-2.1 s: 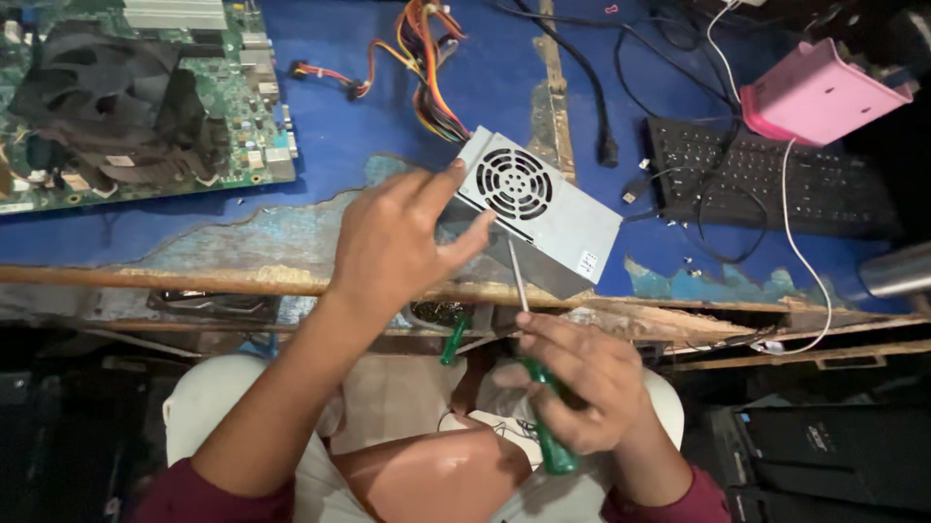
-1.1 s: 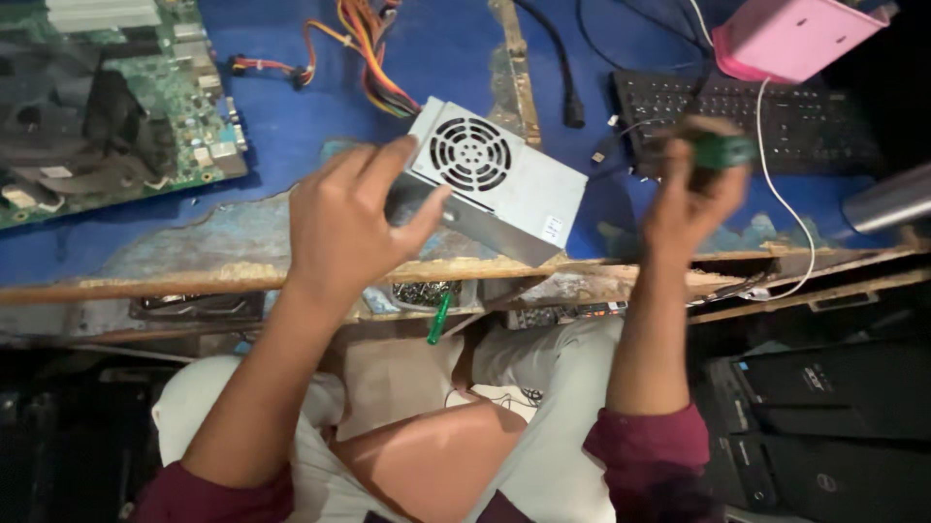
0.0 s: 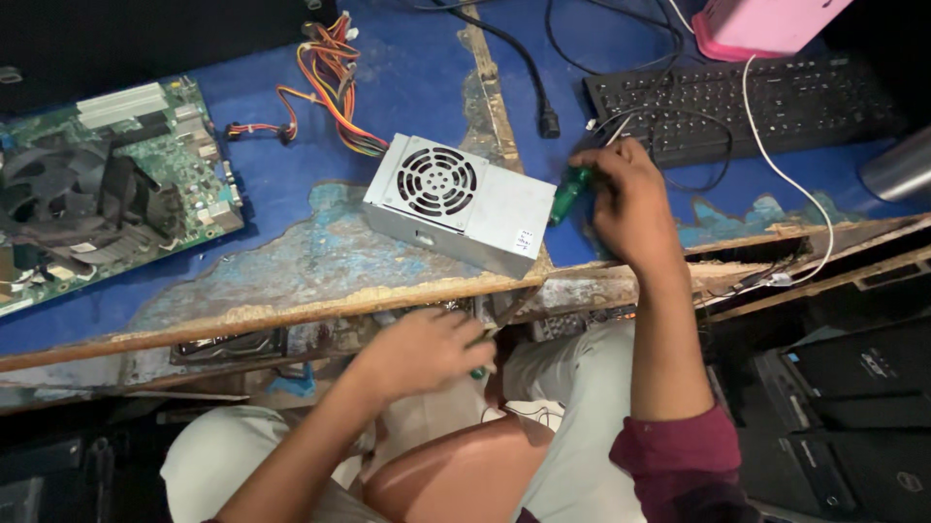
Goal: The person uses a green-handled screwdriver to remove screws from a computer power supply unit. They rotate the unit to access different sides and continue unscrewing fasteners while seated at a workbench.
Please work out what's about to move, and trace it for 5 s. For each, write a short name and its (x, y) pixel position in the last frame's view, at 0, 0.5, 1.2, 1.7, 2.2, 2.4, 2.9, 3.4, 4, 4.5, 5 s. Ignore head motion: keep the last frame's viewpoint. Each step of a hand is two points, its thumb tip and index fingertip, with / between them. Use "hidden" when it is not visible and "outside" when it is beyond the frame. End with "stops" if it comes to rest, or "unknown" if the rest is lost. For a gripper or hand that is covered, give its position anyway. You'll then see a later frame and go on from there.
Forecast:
grey computer power supply unit with coloured wires: (460, 203) (460, 203) (465, 213) (433, 191) stops
long screwdriver with bright green handle: (477, 363) (469, 457) (650, 282) (651, 194) (618, 299) (638, 288) (639, 235) (598, 326) (638, 291) (633, 224) (555, 366)
left hand: (463, 365)/(468, 353) (503, 415)/(478, 466) (438, 188)/(433, 149) (401, 253)/(377, 148) (410, 249)/(381, 144) (413, 249)/(379, 139) (413, 231)/(380, 152) (420, 226)/(376, 172) stops
right hand: (602, 192)/(577, 160) (490, 358)/(481, 321) (509, 242)/(540, 251) (507, 195)/(530, 196) (499, 233)/(517, 239) (509, 228)/(537, 236) (492, 214)/(514, 218) (473, 228)/(482, 243) (496, 224)/(513, 241) (478, 213)/(494, 209) (464, 254)/(491, 272)

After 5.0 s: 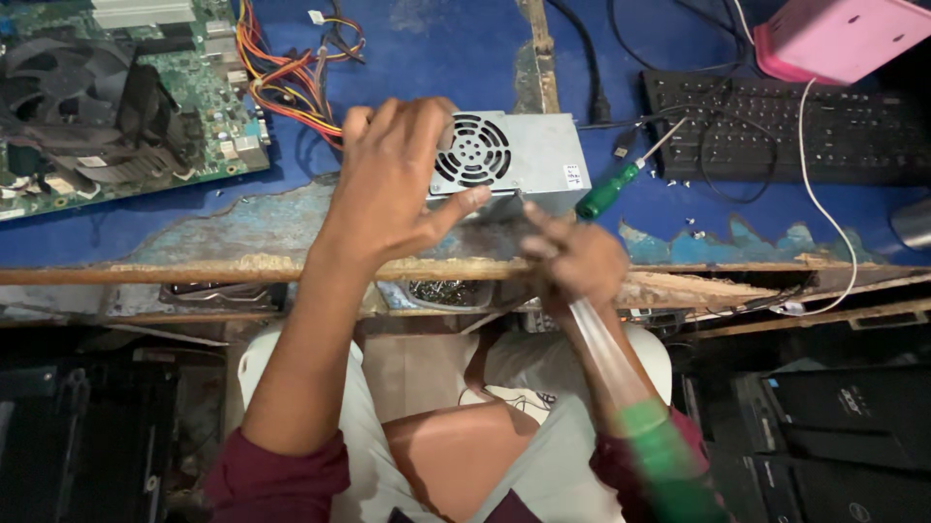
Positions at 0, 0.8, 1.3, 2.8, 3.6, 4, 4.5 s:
long screwdriver with bright green handle: (611, 366) (670, 324) (689, 321) (712, 249) (674, 155) (567, 357) (671, 257)
left hand: (491, 195)/(450, 124) (489, 196)/(451, 126) (492, 196)/(449, 128) (479, 199)/(455, 106) (463, 220)/(419, 110) (450, 207)/(407, 103) (452, 222)/(407, 98)
right hand: (527, 233)/(555, 257) (553, 217)/(559, 230) (546, 216)/(571, 239) (537, 205)/(568, 215) (506, 180)/(521, 191) (456, 244)/(490, 259) (498, 206)/(538, 218)

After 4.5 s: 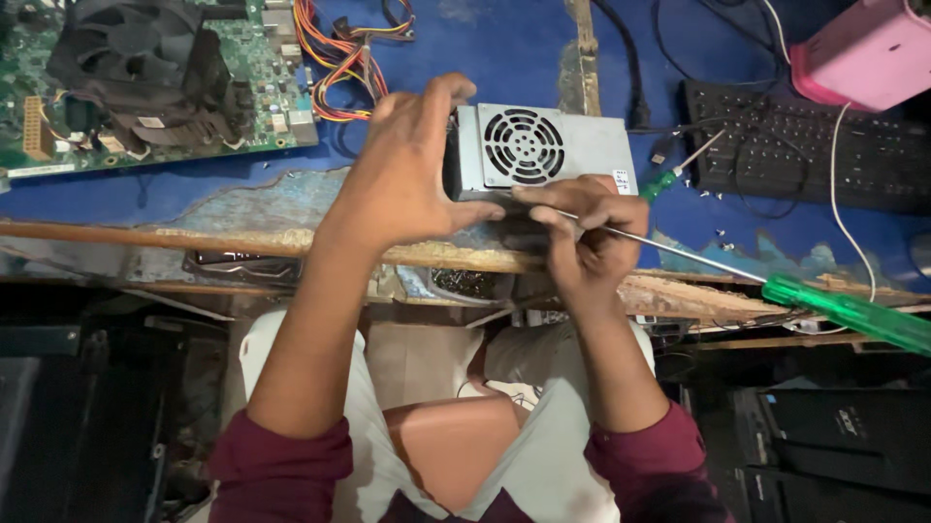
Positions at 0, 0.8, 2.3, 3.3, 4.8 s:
grey computer power supply unit with coloured wires: (541, 155) (543, 166) (564, 130) stops
long screwdriver with bright green handle: (720, 266) (556, 365) (727, 246) (736, 270) (712, 321)
left hand: (494, 215)/(469, 87) (484, 206)/(475, 86) (532, 211)/(472, 92) (537, 215)/(480, 94) (522, 209)/(476, 101)
right hand: (547, 203)/(588, 218) (480, 244)/(517, 260) (618, 196)/(648, 209) (610, 202)/(644, 212) (575, 220)/(601, 242)

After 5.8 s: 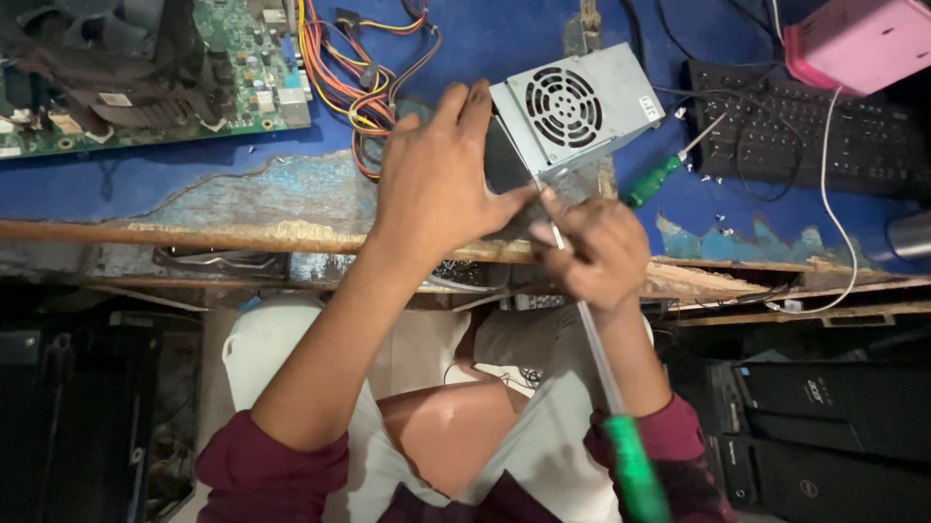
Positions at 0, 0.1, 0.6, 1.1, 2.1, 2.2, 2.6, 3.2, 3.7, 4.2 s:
grey computer power supply unit with coloured wires: (572, 116) (573, 117) (575, 112) (572, 110) (576, 110) (579, 112) (566, 81) (570, 86) (564, 92) (574, 102)
long screwdriver with bright green handle: (599, 357) (545, 318) (702, 346) (569, 349) (458, 318) (432, 296) (408, 153) (640, 174) (758, 256) (701, 322)
left hand: (528, 193)/(477, 80) (522, 205)/(476, 89) (546, 202)/(475, 90) (534, 196)/(482, 88) (489, 173)/(486, 92) (489, 167)/(490, 90) (505, 201)/(501, 106) (526, 164)/(503, 87) (525, 153)/(484, 95) (502, 152)/(476, 81)
right hand: (525, 224)/(556, 243) (527, 207)/(551, 230) (581, 208)/(602, 236) (520, 209)/(548, 236) (501, 211)/(509, 198) (501, 219)/(506, 202) (542, 182)/(520, 161) (586, 181)/(575, 176) (590, 162)/(612, 201) (604, 206)/(611, 236)

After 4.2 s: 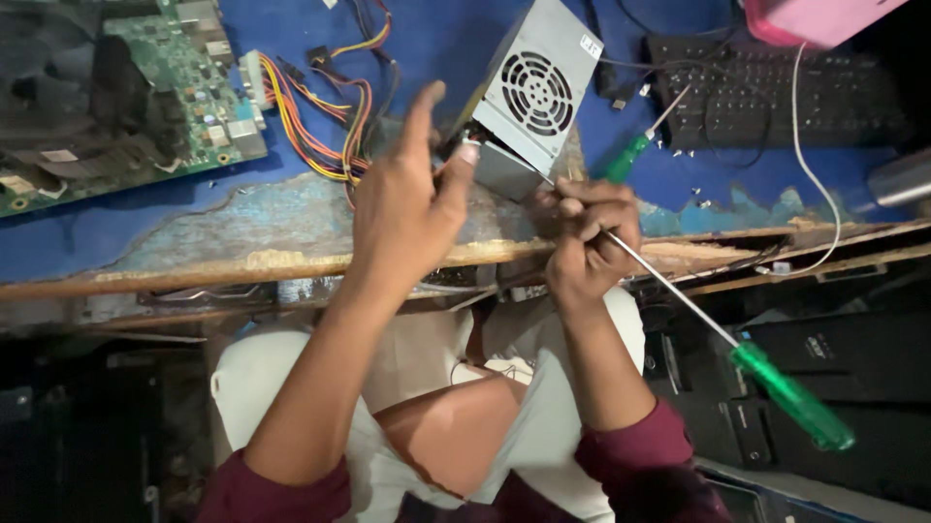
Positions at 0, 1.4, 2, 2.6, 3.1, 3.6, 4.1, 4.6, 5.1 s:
grey computer power supply unit with coloured wires: (529, 96) (598, 118) (593, 124) (583, 127) (541, 117) (554, 92) (557, 96) (536, 94) (541, 119)
long screwdriver with bright green handle: (687, 302) (765, 213) (849, 233) (724, 153) (675, 76) (697, 61) (662, 67) (830, 178) (742, 212)
left hand: (465, 156)/(430, 88) (522, 165)/(516, 89) (493, 163)/(518, 109) (478, 161)/(489, 109) (444, 132)/(440, 54) (480, 143)/(471, 66) (565, 177)/(577, 98) (535, 151)/(575, 44) (526, 165)/(572, 76)
right hand: (576, 196)/(586, 226) (640, 181)/(634, 193) (695, 196)/(685, 221) (630, 150)/(660, 152) (630, 95)/(662, 144) (631, 132)/(666, 148) (621, 187)/(678, 156) (803, 133)/(742, 139) (719, 138)/(694, 131)

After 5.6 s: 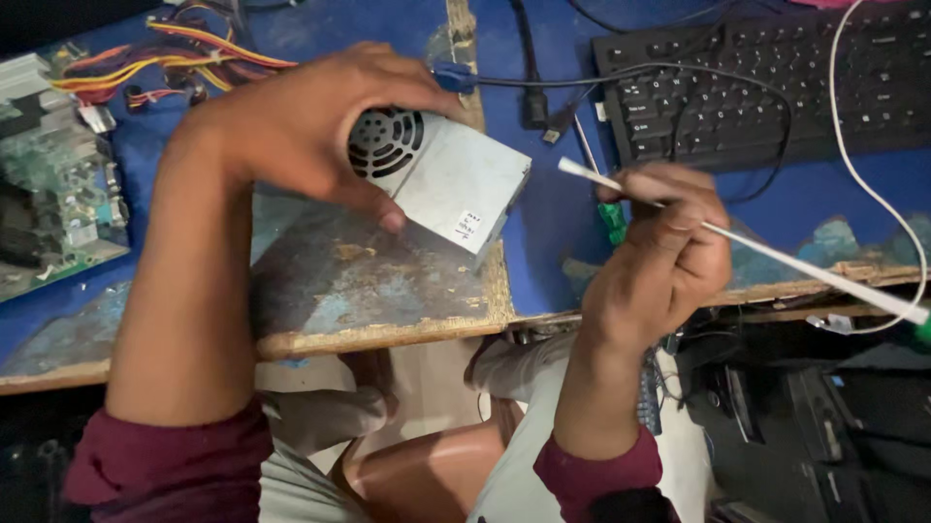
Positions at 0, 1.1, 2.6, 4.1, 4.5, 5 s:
grey computer power supply unit with coloured wires: (422, 171) (399, 128) (396, 143) (413, 144) (409, 131) (404, 134)
long screwdriver with bright green handle: (807, 270) (713, 282) (698, 324) (710, 210) (684, 220) (641, 345)
left hand: (395, 226)/(464, 113) (344, 174)/(418, 55) (360, 192)/(422, 78) (391, 200)/(434, 80) (375, 196)/(442, 90) (355, 188)/(436, 86)
right hand: (686, 208)/(636, 189) (545, 219)/(585, 222) (529, 231)/(575, 243) (558, 192)/(596, 204) (540, 205)/(577, 211) (485, 241)/(525, 277)

